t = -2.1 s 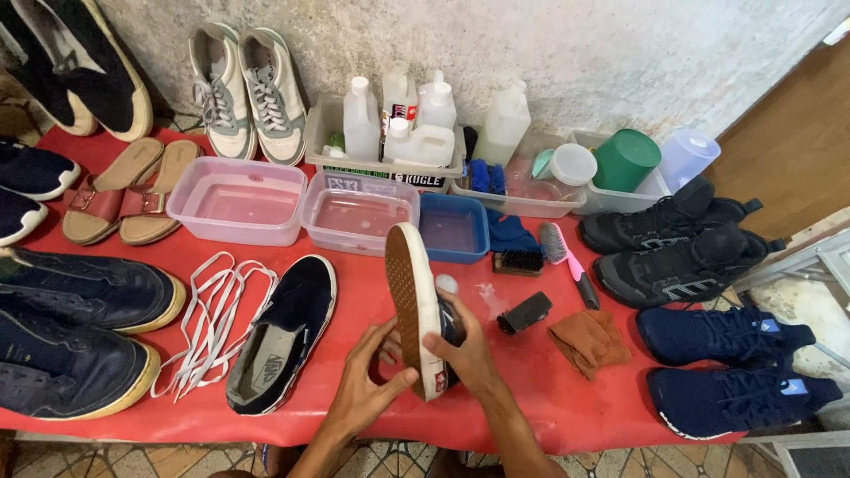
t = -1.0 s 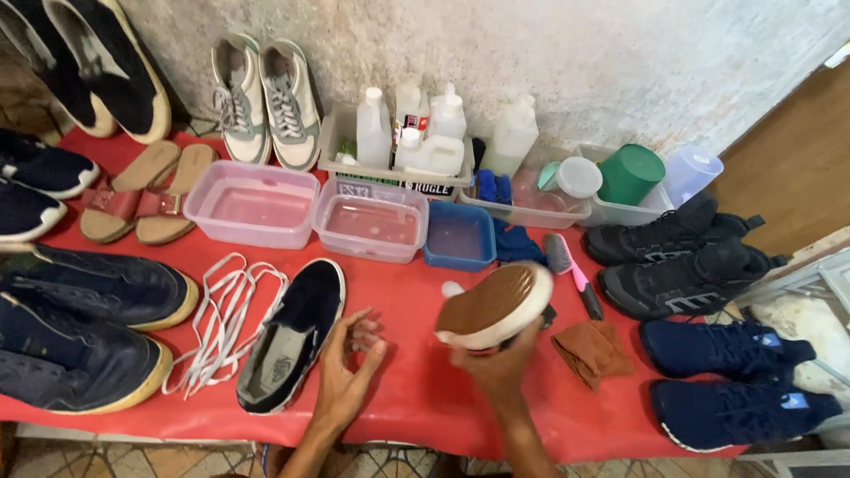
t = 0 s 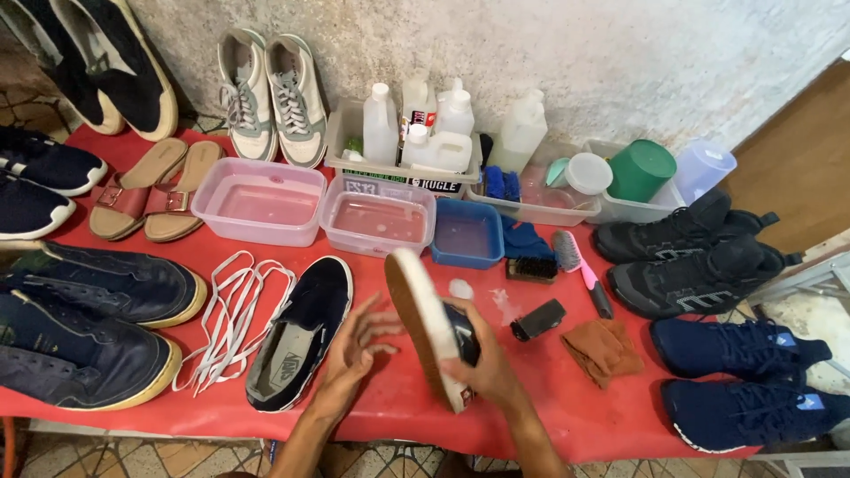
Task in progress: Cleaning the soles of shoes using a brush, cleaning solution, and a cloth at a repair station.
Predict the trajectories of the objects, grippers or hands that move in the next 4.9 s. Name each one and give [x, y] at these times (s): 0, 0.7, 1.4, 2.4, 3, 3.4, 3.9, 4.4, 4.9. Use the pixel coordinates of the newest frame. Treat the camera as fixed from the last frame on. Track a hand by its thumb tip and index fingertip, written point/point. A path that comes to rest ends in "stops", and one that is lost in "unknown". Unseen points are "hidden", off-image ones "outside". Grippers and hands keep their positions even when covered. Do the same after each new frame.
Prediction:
navy slip-on shoe with white-edged brown sole: [433, 329] [408, 325] [434, 329] [420, 328] [412, 347] [414, 346] [407, 351] [403, 349] [415, 347]
black rectangular scrub brush: [538, 320] [538, 320] [552, 312] [444, 245] [348, 206] [332, 174] [354, 199] [358, 199] [408, 260]
left hand: [375, 355]/[385, 296] [390, 346]/[352, 312] [399, 351]/[401, 331] [407, 353]/[404, 330] [409, 373]/[409, 353] [395, 372]/[397, 352] [393, 373]/[394, 352] [395, 373]/[394, 352] [406, 372]/[397, 346]
right hand: [443, 366]/[439, 303] [440, 346]/[458, 305] [535, 313]/[551, 292] [455, 257]/[471, 223] [365, 216]/[386, 185] [354, 191]/[378, 160] [375, 215]/[390, 174] [378, 218]/[396, 171] [424, 258]/[451, 216]

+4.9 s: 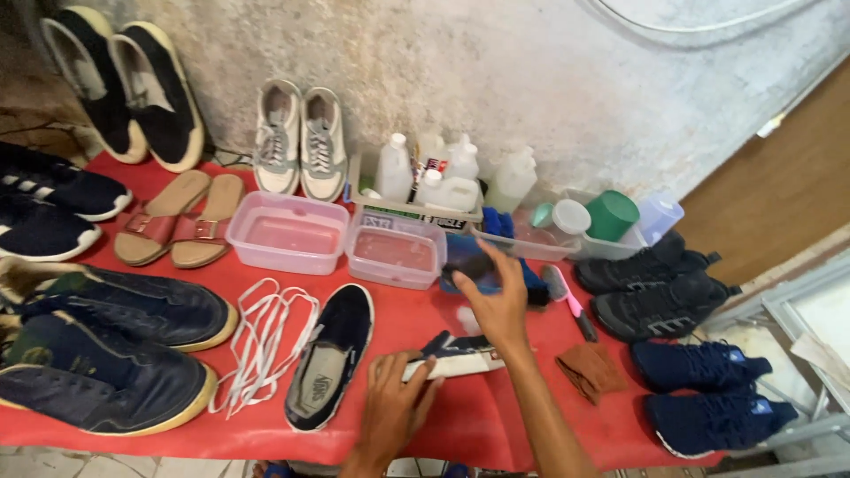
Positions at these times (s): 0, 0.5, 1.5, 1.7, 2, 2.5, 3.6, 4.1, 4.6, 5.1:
navy slip-on shoe with white-edged brown sole: [449, 357] [477, 339] [464, 351] [466, 352] [465, 354] [459, 361] [472, 356] stops
black rectangular scrub brush: [470, 270] [527, 333] [508, 347] [503, 350] [523, 340] [494, 354] [535, 343] [533, 343] [512, 349] [527, 339]
left hand: [441, 380]/[434, 356] [459, 360]/[448, 336] [453, 375]/[459, 341] [449, 376]/[458, 343] [448, 378]/[455, 345] [451, 379]/[455, 351] [464, 379]/[455, 349] [462, 382]/[456, 353] stops
right hand: [457, 278]/[478, 243] [520, 337]/[529, 317] [488, 363]/[504, 329] [481, 369]/[498, 335] [496, 352]/[514, 324] [479, 374]/[491, 337] [513, 355]/[530, 323] [509, 352]/[524, 325] [495, 362]/[506, 330] [504, 354]/[516, 324]

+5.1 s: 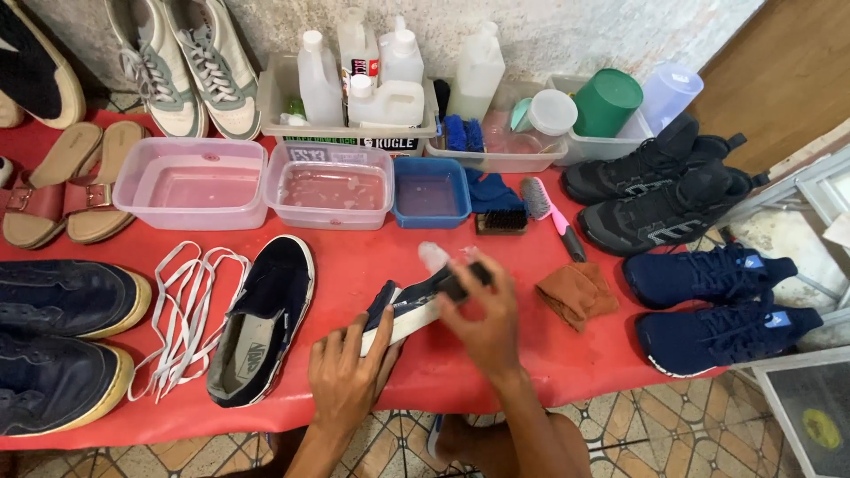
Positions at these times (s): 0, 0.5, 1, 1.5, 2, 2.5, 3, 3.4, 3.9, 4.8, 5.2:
black rectangular scrub brush: [465, 281] [455, 290] [454, 303] [472, 282] [465, 283] [455, 300] [425, 310] [444, 305] [431, 315] [440, 301] [429, 308]
right hand: [439, 302]/[451, 266] [426, 313]/[438, 279] [439, 319]/[443, 288] [444, 298]/[461, 271] [436, 301]/[452, 267] [426, 316]/[442, 283] [408, 333]/[416, 295] [417, 322]/[434, 290] [411, 329]/[424, 296] [420, 321]/[430, 284] [407, 328]/[419, 292]

